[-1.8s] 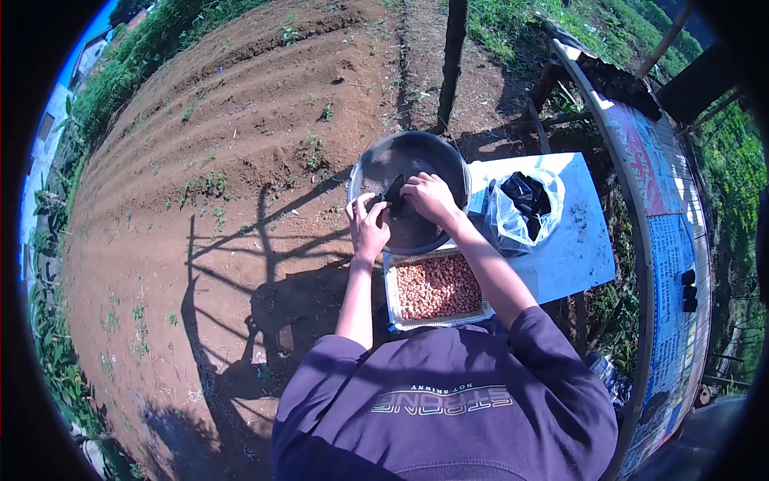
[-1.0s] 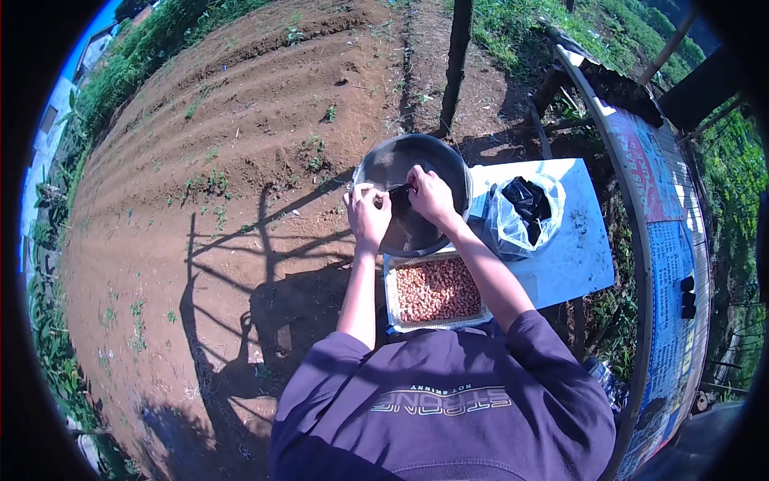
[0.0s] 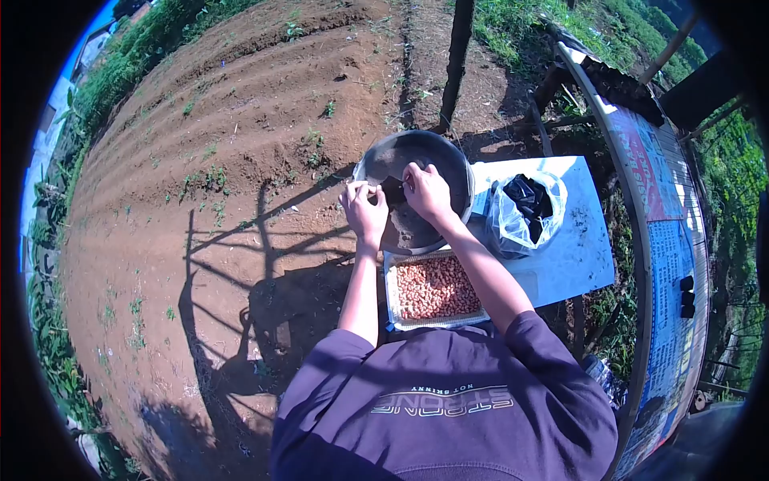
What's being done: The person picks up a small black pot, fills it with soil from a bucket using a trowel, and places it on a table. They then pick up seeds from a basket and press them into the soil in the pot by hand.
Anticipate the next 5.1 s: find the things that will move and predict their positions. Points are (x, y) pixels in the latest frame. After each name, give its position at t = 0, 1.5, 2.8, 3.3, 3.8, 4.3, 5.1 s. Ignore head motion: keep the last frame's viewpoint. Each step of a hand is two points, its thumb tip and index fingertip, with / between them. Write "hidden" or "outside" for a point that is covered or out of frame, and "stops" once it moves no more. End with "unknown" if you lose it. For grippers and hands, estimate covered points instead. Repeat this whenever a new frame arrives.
metal garden trowel: hidden (436, 194) (444, 183) (447, 188) (446, 190) (439, 190) (435, 169)
left hand: (378, 188)/(373, 194) (384, 206)/(377, 197) (382, 194)/(375, 197) (384, 190)/(376, 196) (388, 191)/(380, 194) stops
right hand: (407, 184)/(408, 178) (452, 189)/(452, 187) (466, 193)/(467, 178) (472, 192)/(470, 176) (466, 188)/(464, 175) (459, 184)/(461, 174) (447, 174)/(447, 171)

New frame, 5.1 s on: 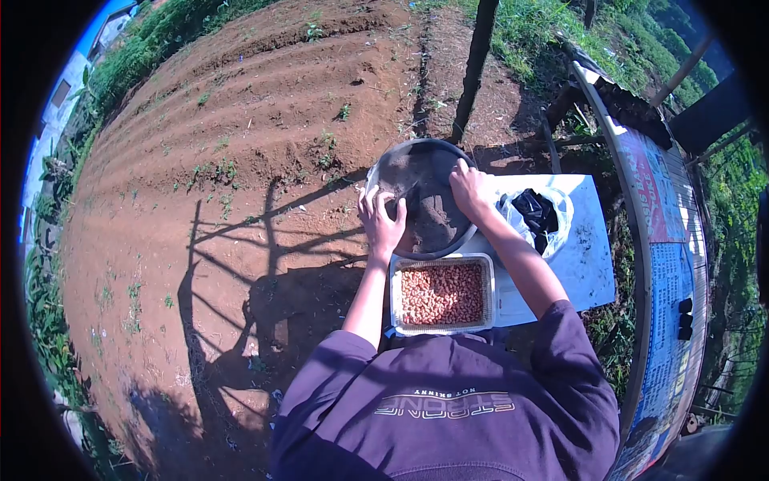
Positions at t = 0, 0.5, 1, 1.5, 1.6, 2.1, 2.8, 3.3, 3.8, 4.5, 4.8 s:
metal garden trowel: (447, 178) (441, 187) (451, 185) (458, 201) (458, 202) (453, 207) (446, 207) (455, 200) (457, 180) (445, 176) (433, 190)
right hand: (459, 183)/(460, 181) (449, 194)/(456, 185) (472, 192)/(474, 177) (479, 203)/(479, 189) (479, 204)/(480, 190) (476, 204)/(477, 190) (468, 203)/(473, 189) (475, 197)/(478, 181) (475, 187)/(477, 172) (456, 189)/(458, 175) (444, 197)/(447, 186)

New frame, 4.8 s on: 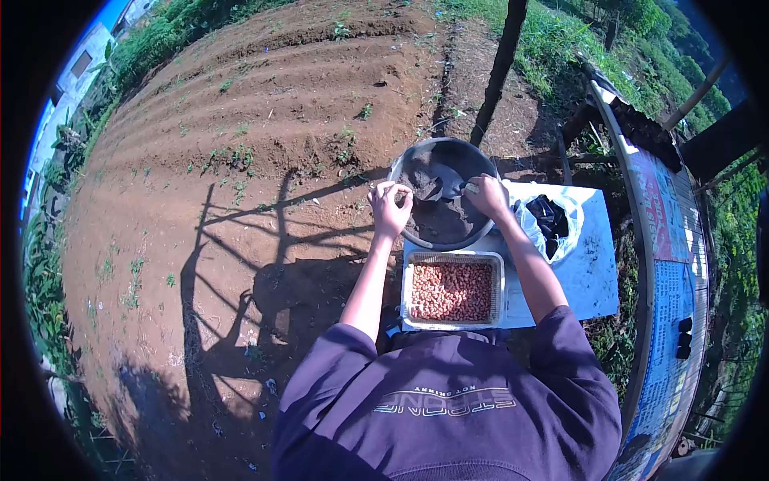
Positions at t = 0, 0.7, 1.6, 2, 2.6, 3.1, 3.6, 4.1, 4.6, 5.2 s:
metal garden trowel: (454, 185) (471, 175) (463, 194) (472, 183) (447, 171) stops
left hand: (411, 196)/(406, 192) (423, 186)/(418, 186) (417, 184)/(409, 187) (416, 185)/(409, 189) (415, 187)/(408, 189) (422, 187)/(415, 186) (417, 183)/(410, 184) (421, 195)/(413, 200) (418, 184)/(411, 189) (411, 189)/(403, 192)
right hand: (464, 193)/(467, 183) (490, 185)/(495, 173) (480, 190)/(487, 177) (489, 182)/(495, 171) (456, 200)/(466, 193) (436, 189)/(449, 197) (446, 189)/(451, 188) (445, 204)/(453, 203) (446, 196)/(454, 194) (440, 196)/(448, 198)

